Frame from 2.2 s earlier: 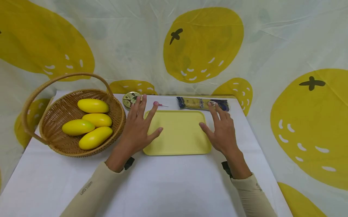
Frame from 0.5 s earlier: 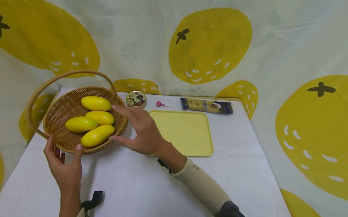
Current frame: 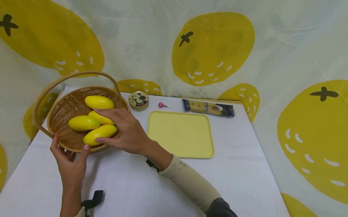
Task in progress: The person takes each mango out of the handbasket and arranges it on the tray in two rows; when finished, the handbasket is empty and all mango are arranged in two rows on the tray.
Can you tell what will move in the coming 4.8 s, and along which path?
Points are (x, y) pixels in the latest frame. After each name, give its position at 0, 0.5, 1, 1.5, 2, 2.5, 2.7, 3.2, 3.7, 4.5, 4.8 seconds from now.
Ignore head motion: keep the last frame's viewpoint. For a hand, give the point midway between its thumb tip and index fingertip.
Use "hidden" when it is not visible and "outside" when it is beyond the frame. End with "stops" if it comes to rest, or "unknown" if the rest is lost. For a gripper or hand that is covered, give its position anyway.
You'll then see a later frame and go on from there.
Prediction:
yellow mango: (84, 123) (84, 123) (85, 123) (83, 123) (86, 120) (97, 116) (102, 116) (122, 114) (147, 111) (163, 117) (161, 118)
right hand: (98, 128) (87, 126) (83, 124) (83, 123) (88, 119) (103, 117) (109, 117) (130, 114) (157, 111) (170, 115) (169, 115)

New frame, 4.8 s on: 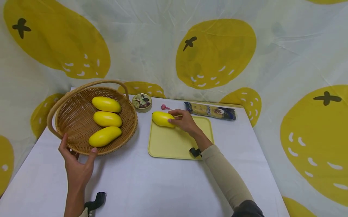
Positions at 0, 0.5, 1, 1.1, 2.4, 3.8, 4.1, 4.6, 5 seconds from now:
yellow mango: (105, 136) (105, 136) (105, 136) (105, 136) (105, 136) (104, 137) (99, 135) (99, 129) (114, 121)
right hand: (172, 117) (173, 115) (166, 108) (161, 108) (105, 128) (101, 138) (98, 136) (100, 129) (115, 121)

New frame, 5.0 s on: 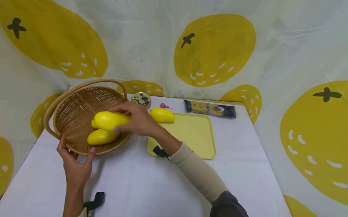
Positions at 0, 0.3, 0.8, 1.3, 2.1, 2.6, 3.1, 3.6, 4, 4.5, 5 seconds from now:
yellow mango: (112, 121) (130, 115) (152, 110) (170, 112) (187, 116) (189, 118) stops
right hand: (113, 121) (130, 115) (154, 110) (173, 110) (190, 114) (192, 116) (192, 117) (181, 112) (160, 112) (129, 119) (107, 126)

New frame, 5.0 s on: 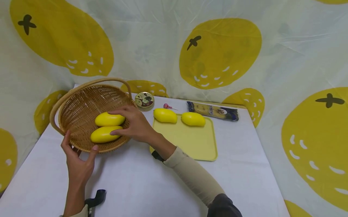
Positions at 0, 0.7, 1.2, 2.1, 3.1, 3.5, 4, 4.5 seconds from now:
yellow mango: (107, 134) (106, 134) (105, 134) (101, 133) (121, 118) (136, 117) (153, 119) (161, 127)
right hand: (112, 124) (104, 133) (104, 134) (102, 134) (122, 119) (138, 119) (156, 121) (164, 128)

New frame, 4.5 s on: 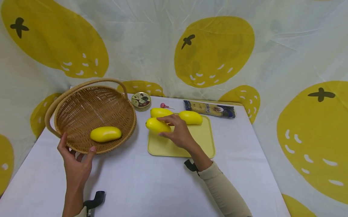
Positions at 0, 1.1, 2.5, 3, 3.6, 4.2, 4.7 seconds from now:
yellow mango: (106, 134) (106, 134) (106, 134) (106, 134) (105, 134) (105, 134) (98, 131)
right hand: (161, 127) (160, 130) (111, 122) (99, 129) (99, 131) (102, 134) (97, 131)

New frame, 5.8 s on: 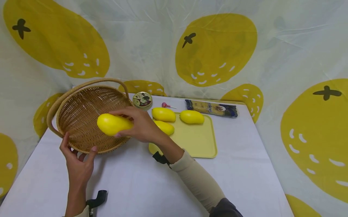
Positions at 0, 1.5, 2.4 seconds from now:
yellow mango: (115, 124) (171, 127) (192, 129)
left hand: (85, 140) (79, 135) (80, 135)
right hand: (115, 125) (174, 127) (195, 130)

